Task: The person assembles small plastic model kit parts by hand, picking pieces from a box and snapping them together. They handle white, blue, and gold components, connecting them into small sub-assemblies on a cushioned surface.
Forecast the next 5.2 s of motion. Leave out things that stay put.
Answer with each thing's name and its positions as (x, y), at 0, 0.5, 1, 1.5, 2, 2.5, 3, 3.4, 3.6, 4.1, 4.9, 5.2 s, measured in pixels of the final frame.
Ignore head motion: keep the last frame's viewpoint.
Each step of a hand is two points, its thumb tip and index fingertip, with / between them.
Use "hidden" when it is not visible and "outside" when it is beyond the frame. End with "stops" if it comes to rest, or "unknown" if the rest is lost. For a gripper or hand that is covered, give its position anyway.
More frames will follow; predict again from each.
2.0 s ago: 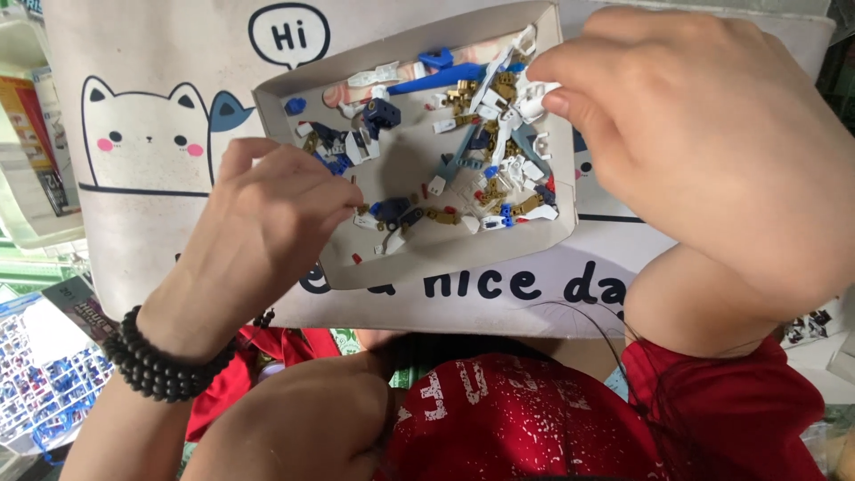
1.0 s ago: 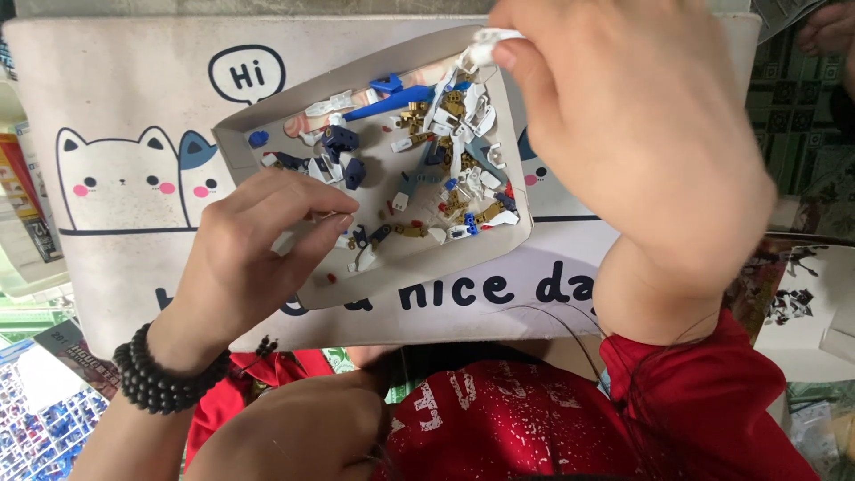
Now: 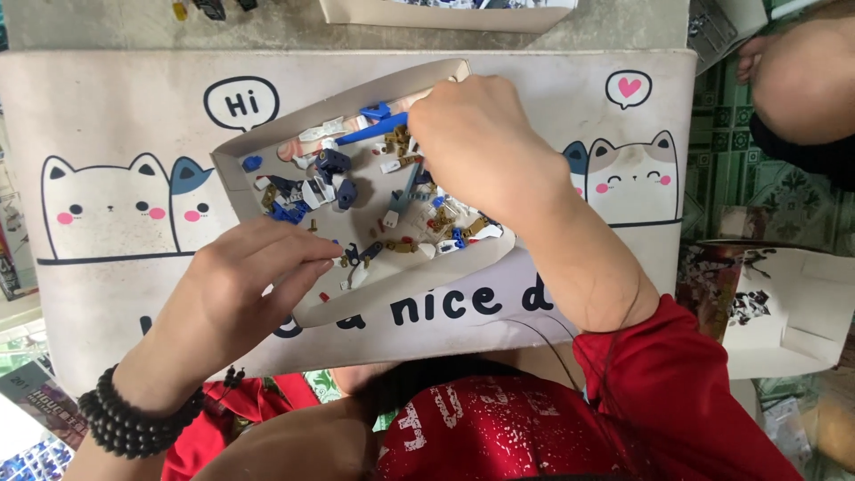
white armor sub-assembly: hidden hidden hidden hidden hidden (386, 234) (361, 222) (320, 191) (311, 195) (296, 190) (309, 197) (318, 199)
small gold joint piece: hidden hidden hidden hidden hidden (329, 241) (321, 232) (256, 207) (229, 206) (243, 205) (274, 209) (285, 216)
small gold connector piece: hidden hidden hidden hidden hidden hidden (328, 239) (265, 212) (255, 219) (249, 212) (269, 226) (284, 228)
left hand: (318, 271)/(333, 251) (322, 268)/(334, 252) (319, 266)/(330, 249) (321, 262)/(329, 248) (316, 251)/(324, 230) (319, 251)/(328, 233) (302, 250)/(302, 228) (247, 224)/(247, 199) (217, 218)/(231, 199) (221, 221)/(233, 201) (255, 221)/(262, 212) (272, 231)/(270, 215)
right hand: (446, 148)/(450, 142) (451, 141)/(468, 140) (472, 169)/(467, 173) (470, 165)/(465, 171) (455, 180)/(460, 178) (393, 247)/(389, 239) (354, 246)/(347, 230) (296, 227)/(268, 208) (280, 228)/(258, 213) (275, 221)/(264, 206) (283, 234)/(299, 225) (298, 241)/(308, 223)

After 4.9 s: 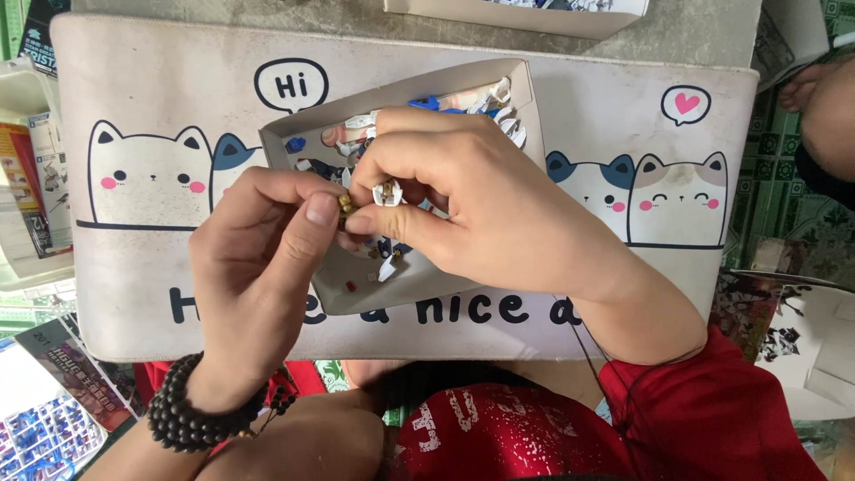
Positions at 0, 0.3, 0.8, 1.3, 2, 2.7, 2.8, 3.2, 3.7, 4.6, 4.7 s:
white armor sub-assembly: (387, 194) (394, 197) (399, 214) (395, 219) (398, 232) (422, 235) (440, 219) hidden hidden (507, 184) (493, 240)
small gold joint piece: (343, 202) (352, 209) (366, 230) (368, 229) (374, 240) (379, 251) hidden hidden hidden hidden hidden
small gold connector piece: (346, 218) (358, 222) (370, 239) hidden hidden hidden hidden hidden hidden hidden hidden
left hand: (325, 211)/(331, 202) (338, 223)/(337, 206) (357, 238)/(359, 229) (358, 236)/(357, 222) (367, 254)/(365, 238) (376, 273)/(370, 251) (379, 282)/(380, 261) (425, 286)/(426, 273) (423, 280)/(432, 264) (386, 286)/(404, 261) (395, 286)/(422, 233)
right hand: (357, 227)/(375, 220) (369, 236)/(383, 219) (385, 251)/(394, 231) (385, 243)/(392, 232) (402, 244)/(406, 241) (428, 243)/(436, 241) (443, 231)/(455, 230) (495, 195)/(509, 203) (532, 149)/(544, 147) (483, 206)/(499, 194) (465, 252)/(474, 242)

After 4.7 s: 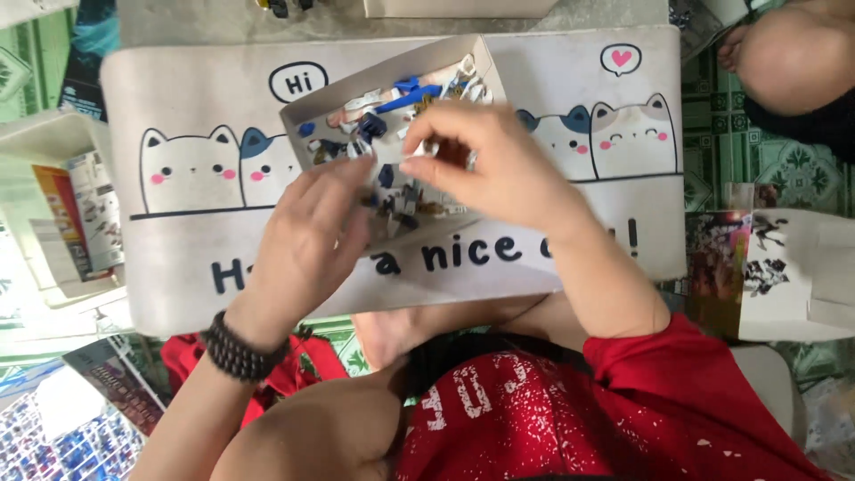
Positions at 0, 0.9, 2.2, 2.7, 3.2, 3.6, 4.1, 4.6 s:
white armor sub-assembly: (426, 150) hidden hidden hidden hidden hidden (426, 98) (469, 90)
tiny gold peg piece: hidden hidden hidden hidden hidden hidden (507, 111) (505, 78)
left hand: (364, 214)/(370, 157) (401, 40)/(392, 36) (447, 87)/(453, 77) (491, 134)/(495, 124) (403, 130)/(425, 98) (421, 113)/(444, 90) (429, 90)/(440, 88) (453, 62)/(459, 82)
right hand: (408, 166)/(410, 153) (616, 373)/(624, 351) (579, 139)/(589, 88) (551, 44)/(541, 37) (541, 77)/(544, 76) (544, 114)/(540, 111) (520, 116)/(524, 115) (512, 99)/(520, 77)

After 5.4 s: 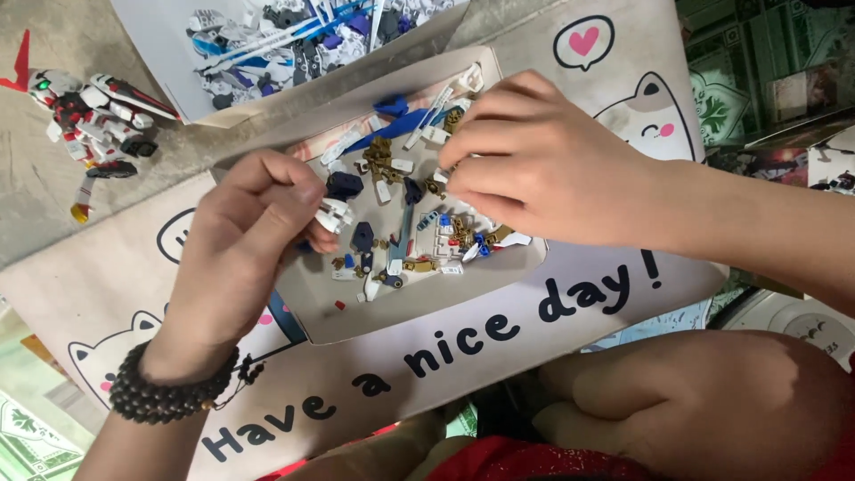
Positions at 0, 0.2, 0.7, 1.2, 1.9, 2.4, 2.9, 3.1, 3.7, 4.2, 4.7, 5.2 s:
white armor sub-assembly: (331, 215) (306, 202) (256, 191) (264, 198) (269, 196) (262, 196) (293, 191) (297, 180) (312, 192) (322, 206) (319, 202) (317, 187)
tiny gold peg piece: hidden hidden hidden hidden hidden hidden (322, 183) (328, 174) (341, 198) (344, 214) (339, 203) hidden
left hand: (306, 196)/(314, 190) (286, 196)/(297, 180) (253, 202)/(251, 174) (263, 210)/(269, 185) (268, 209)/(271, 185) (254, 205)/(264, 182) (276, 208)/(293, 169) (287, 210)/(291, 170) (314, 220)/(301, 173) (326, 226)/(309, 188) (324, 225)/(309, 182) (322, 219)/(309, 175)
right hand: (463, 185)/(470, 191) (472, 180)/(477, 181) (463, 186)/(467, 178) (406, 252)/(383, 244) (394, 246)/(389, 243) (375, 235)/(375, 235) (354, 198)/(335, 186) (357, 191)/(341, 179) (367, 204)/(359, 196) (363, 222)/(360, 216) (368, 213)/(352, 206) (374, 202)/(355, 173)

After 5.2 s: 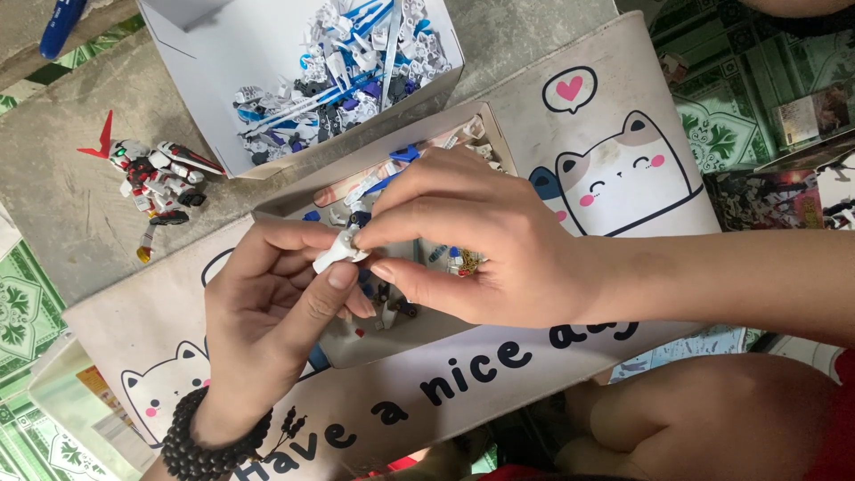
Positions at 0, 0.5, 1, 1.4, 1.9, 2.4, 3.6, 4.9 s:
white armor sub-assembly: (341, 251) (344, 248) (346, 257) (352, 262) (361, 258) (367, 256) (360, 251) (311, 256)
left hand: (344, 278)/(335, 242) (356, 280)/(333, 247) (356, 285)/(336, 249) (358, 289)/(339, 252) (366, 286)/(348, 249) (371, 280)/(363, 237) (379, 277)/(362, 230) (299, 263)/(317, 241)
right hand: (385, 266)/(367, 246) (379, 259)/(370, 235) (392, 259)/(378, 248) (394, 254)/(387, 257) (402, 244)/(398, 241) (405, 243)/(404, 243) (404, 244)/(402, 247) (411, 253)/(408, 256)

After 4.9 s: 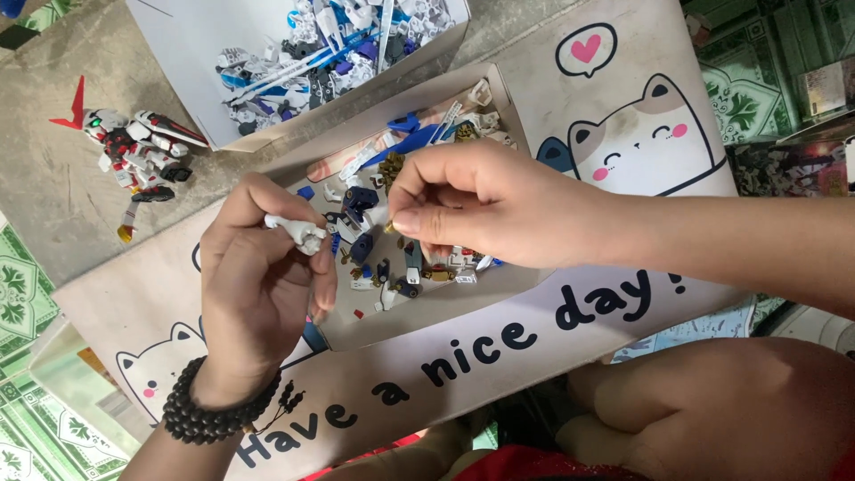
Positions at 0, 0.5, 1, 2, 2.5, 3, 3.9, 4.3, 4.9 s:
white armor sub-assembly: (298, 232) (333, 231) (346, 235) (344, 228) (346, 226) (345, 224) (351, 222) (350, 227) (356, 230)
tiny gold peg piece: (390, 227) (378, 238) (375, 239) hidden hidden hidden hidden hidden (381, 219)
left hand: (285, 239)/(303, 216) (320, 241)/(353, 209) (344, 245)/(365, 216) (353, 244)/(369, 205) (365, 246)/(369, 201) (366, 245)/(366, 196) (372, 245)/(371, 185) (375, 249)/(373, 188) (373, 250)/(383, 194)
right hand: (408, 229)/(404, 233) (398, 238)/(391, 238) (393, 234)/(394, 225) (410, 228)/(385, 216) (412, 228)/(383, 220) (385, 223)/(383, 223) (389, 215)/(388, 213) (388, 217)/(384, 218) (395, 223)/(403, 220)

